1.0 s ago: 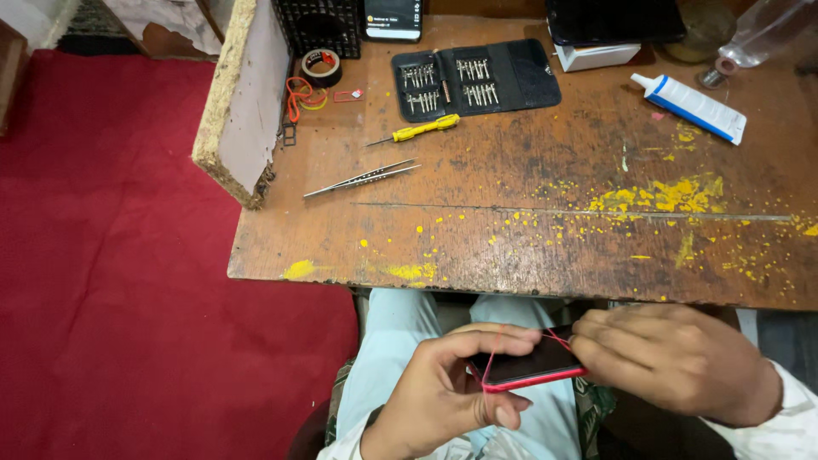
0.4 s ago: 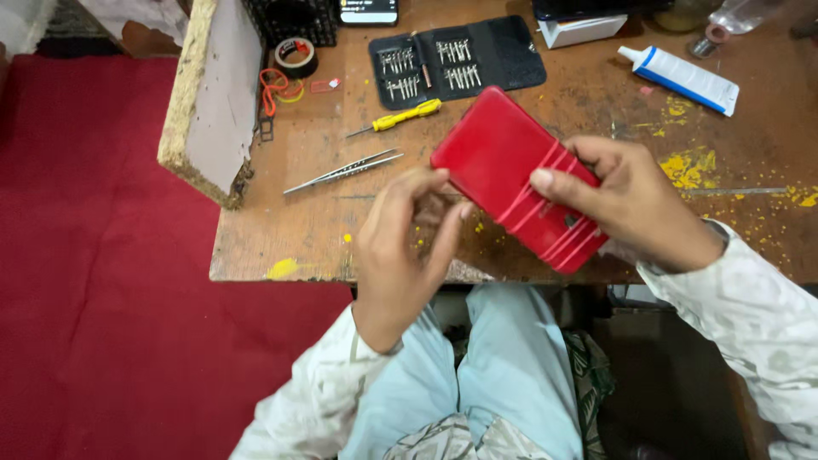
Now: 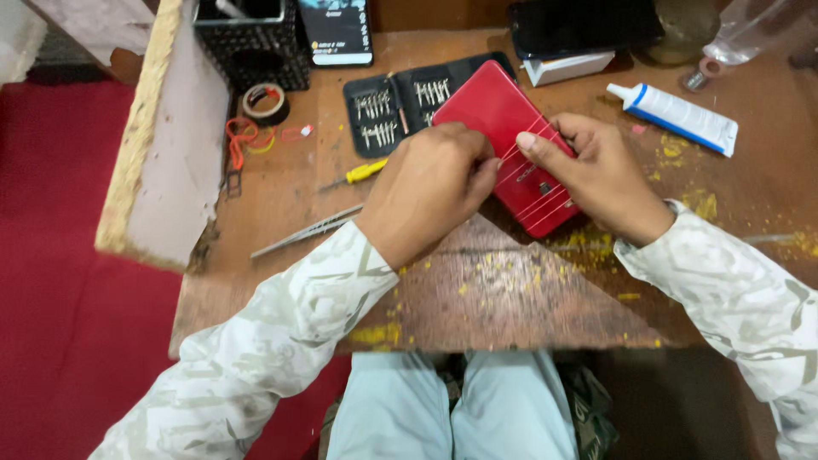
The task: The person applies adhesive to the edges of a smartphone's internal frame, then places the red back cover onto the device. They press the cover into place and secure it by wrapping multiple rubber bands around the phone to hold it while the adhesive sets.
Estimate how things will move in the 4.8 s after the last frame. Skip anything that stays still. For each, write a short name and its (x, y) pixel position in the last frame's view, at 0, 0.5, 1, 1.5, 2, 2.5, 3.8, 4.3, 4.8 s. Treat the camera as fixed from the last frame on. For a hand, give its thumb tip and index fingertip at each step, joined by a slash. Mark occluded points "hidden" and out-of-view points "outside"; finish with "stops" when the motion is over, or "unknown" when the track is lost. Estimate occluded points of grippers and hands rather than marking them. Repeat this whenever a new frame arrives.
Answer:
red smartphone: (514, 148) (513, 144) (511, 145) (520, 138) (526, 116) (517, 125) (535, 118) (539, 113) (541, 110)
pink rubber band: (521, 156) (519, 140) (514, 139) (516, 137) (528, 116) (527, 125) (536, 94) (539, 109) (541, 109)
left hand: (494, 167)/(482, 160) (498, 148)/(484, 139) (490, 150)/(480, 136) (479, 146)/(485, 131) (505, 143)/(500, 123) (490, 163)/(484, 152) (496, 123)/(493, 112) (518, 125)/(511, 98) (519, 133)/(514, 115)
right hand: (527, 146)/(519, 151) (535, 138)/(522, 147) (534, 139)/(520, 149) (543, 128)/(529, 145) (561, 108)/(544, 125) (546, 129)/(536, 143) (571, 102)/(544, 117) (576, 98)/(546, 112) (578, 98)/(549, 111)

